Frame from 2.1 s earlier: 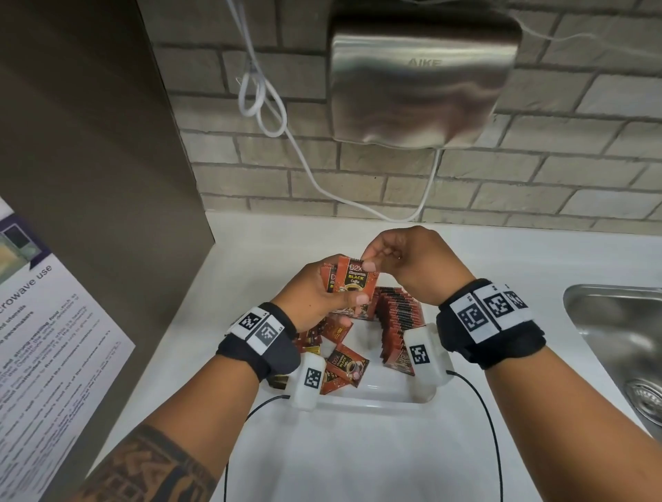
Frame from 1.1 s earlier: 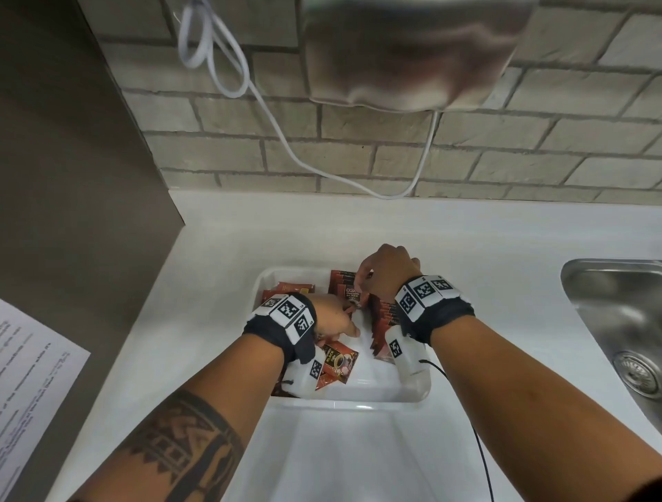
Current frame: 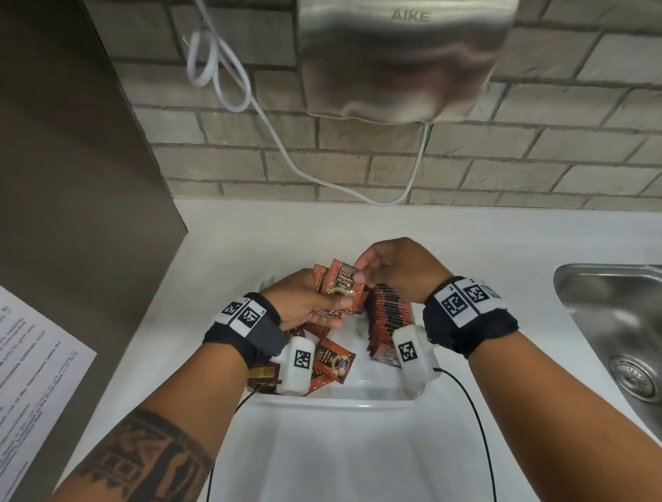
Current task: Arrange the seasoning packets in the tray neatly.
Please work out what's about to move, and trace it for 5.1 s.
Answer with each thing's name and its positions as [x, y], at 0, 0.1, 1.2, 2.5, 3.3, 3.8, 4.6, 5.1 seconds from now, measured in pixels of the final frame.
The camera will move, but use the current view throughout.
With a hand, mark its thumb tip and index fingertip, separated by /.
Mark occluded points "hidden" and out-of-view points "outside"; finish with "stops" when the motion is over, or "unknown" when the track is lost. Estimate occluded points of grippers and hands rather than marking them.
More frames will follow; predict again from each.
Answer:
small stack of orange packets: [325, 283] [324, 282] hidden [320, 288] hidden hidden [343, 290] hidden
orange and black packet: [344, 283] [344, 281] [349, 298] hidden hidden hidden hidden hidden
orange and black packet: hidden hidden hidden [353, 285] [349, 298] [350, 298] hidden hidden
left hand: [353, 303]/[361, 285] [354, 302]/[361, 282] [353, 332]/[337, 337] [342, 312]/[340, 305] [353, 336]/[338, 343] [354, 339]/[337, 343] [362, 309]/[369, 291] [337, 333]/[326, 336]
right hand: [354, 279]/[357, 273] [356, 272]/[360, 269] [366, 293]/[357, 297] [369, 257]/[367, 264] [364, 292]/[357, 298] [363, 293]/[358, 295] [357, 282]/[358, 280] [374, 282]/[365, 290]

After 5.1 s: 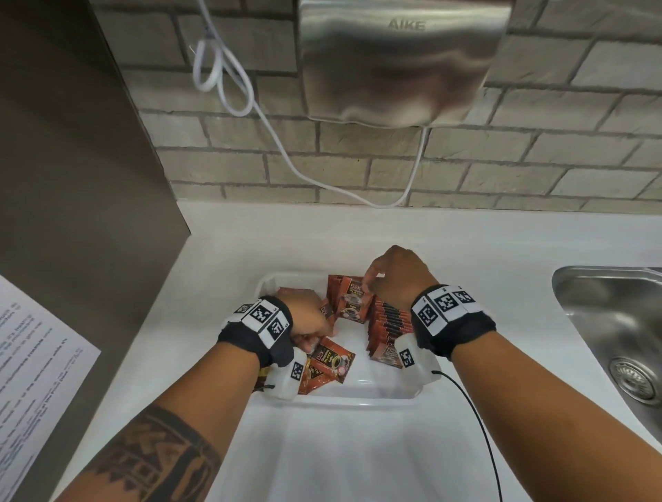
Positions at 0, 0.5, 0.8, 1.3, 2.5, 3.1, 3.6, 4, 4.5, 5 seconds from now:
left hand: [337, 332]/[326, 335] [353, 338]/[343, 340] [352, 334]/[341, 336] [349, 334]/[340, 337] [345, 335]/[339, 333] [350, 330]/[344, 326] [311, 320]/[313, 323] [315, 340]/[317, 339] [315, 332]/[315, 332] [311, 329]/[326, 323]
right hand: [373, 282]/[365, 290] [365, 292]/[367, 293] [362, 294]/[358, 297] [366, 289]/[359, 293] [364, 296]/[361, 301] [367, 298]/[361, 299] [356, 292]/[345, 299] [322, 368]/[335, 373] [321, 369]/[327, 365] [327, 363]/[327, 358]

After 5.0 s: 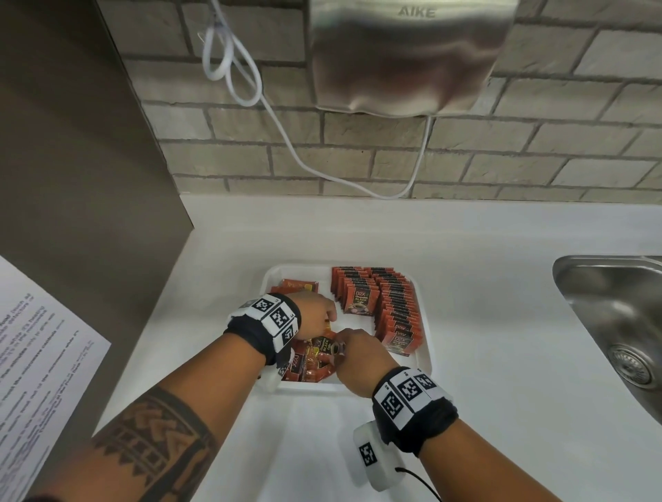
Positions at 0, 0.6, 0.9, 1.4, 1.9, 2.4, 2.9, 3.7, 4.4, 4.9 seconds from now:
orange and black packet: [329, 347] [332, 349] [331, 347] [329, 342] [318, 334] hidden hidden hidden hidden hidden
bunch of orange packets: [316, 362] [316, 362] [316, 362] [316, 362] [307, 360] [333, 343] [309, 298] [267, 292] [296, 288] [332, 302]
left hand: [320, 319]/[334, 314] [324, 339]/[331, 334] [319, 338]/[322, 342] [303, 321]/[323, 321] [298, 326]/[316, 321] [308, 315]/[325, 320] [322, 299]/[333, 291] [276, 292]/[277, 276] [304, 297]/[320, 271] [344, 314]/[355, 290]
right hand: [336, 352]/[336, 347] [331, 357]/[338, 331] [325, 360]/[334, 345] [330, 354]/[331, 354] [303, 353]/[313, 350] [340, 330]/[348, 335] [324, 297]/[313, 294] [281, 338]/[292, 342] [339, 299]/[340, 301] [357, 296]/[351, 289]

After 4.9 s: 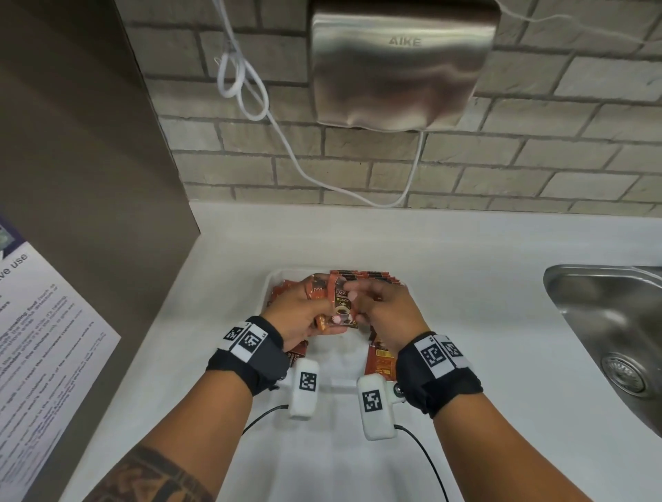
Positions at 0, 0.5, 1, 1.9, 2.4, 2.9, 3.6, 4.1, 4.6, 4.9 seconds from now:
bunch of orange packets: [329, 300] [335, 297] [338, 290] [324, 306] [335, 290] [341, 288] [347, 281] [339, 284] [363, 283] [368, 282]
left hand: [339, 311]/[350, 289] [347, 311]/[353, 291] [342, 295]/[344, 274] [336, 275]/[349, 288] [347, 290]/[345, 273] [362, 306]/[359, 277] [351, 279]/[348, 274] [339, 279]/[337, 269] [329, 277]/[328, 270] [353, 282]/[340, 273]
right hand: [352, 294]/[347, 288] [346, 295]/[352, 281] [395, 263]/[389, 257] [372, 275]/[373, 276] [354, 298]/[361, 283] [344, 295]/[346, 290] [352, 281]/[355, 287] [365, 289]/[368, 268] [362, 289]/[359, 275] [349, 275]/[341, 279]

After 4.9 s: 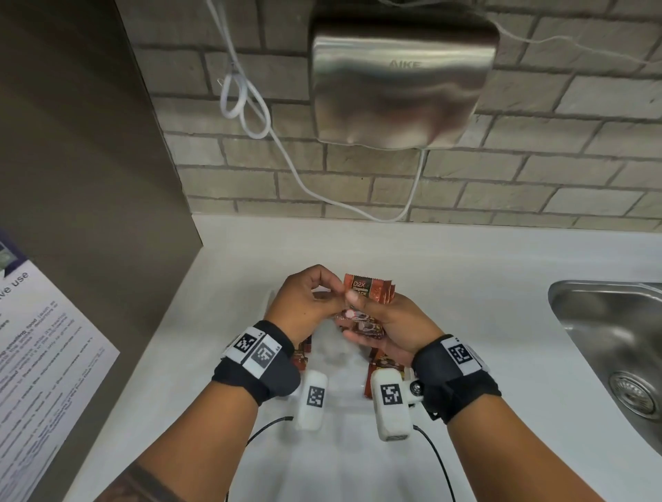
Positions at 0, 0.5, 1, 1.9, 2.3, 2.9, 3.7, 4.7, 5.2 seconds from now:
bunch of orange packets: [368, 300] [359, 320] [346, 300] [339, 302] [320, 301] [349, 335] [350, 335] [350, 368] [354, 355]
orange and black packet: hidden hidden hidden [350, 301] [359, 294] [355, 314] [357, 314] stops
orange packet with yellow label: [372, 379] [372, 379] [372, 379] [372, 379] [372, 379] [372, 379] [372, 379] [384, 384] [391, 352]
left hand: [353, 300]/[340, 291] [365, 336]/[385, 293] [361, 303]/[346, 258] [363, 322]/[360, 291] [343, 314]/[339, 295] [351, 352]/[346, 354] [357, 351]/[345, 357] [367, 364]/[361, 363] [375, 356]/[373, 356]
right hand: [349, 293]/[341, 297] [341, 310]/[341, 304] [345, 305]/[334, 301] [363, 285]/[362, 283] [386, 280]/[375, 286] [373, 309]/[364, 315] [375, 300]/[371, 302] [395, 384]/[391, 372] [405, 360]/[392, 360]

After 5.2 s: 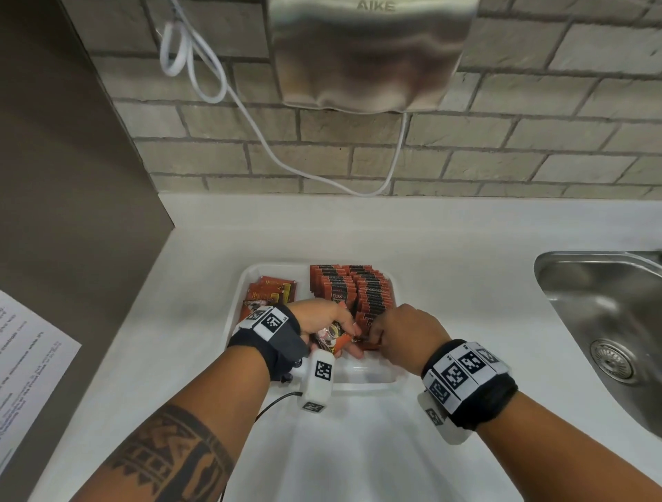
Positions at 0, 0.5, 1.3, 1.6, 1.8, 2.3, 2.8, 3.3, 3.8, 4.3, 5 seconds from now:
bunch of orange packets: [332, 337] [346, 359] [325, 347] [329, 356] [334, 354] [328, 355] [343, 364] [340, 364] [329, 315] [319, 292] [330, 323]
left hand: [353, 338]/[352, 338] [362, 360]/[351, 360] [342, 341]/[338, 343] [347, 351]/[345, 354] [349, 350]/[346, 349] [344, 349]/[333, 352] [351, 363]/[348, 359] [350, 365]/[346, 361] [348, 323]/[351, 316] [333, 317]/[338, 296] [332, 337]/[325, 336]
right hand: [385, 340]/[372, 341] [388, 329]/[376, 319] [387, 329]/[392, 332] [377, 350]/[385, 354] [385, 349]/[383, 349] [389, 351]/[390, 355] [388, 344]/[391, 348] [386, 346]/[391, 351] [355, 305]/[356, 301] [342, 276]/[338, 277] [345, 289]/[341, 293]

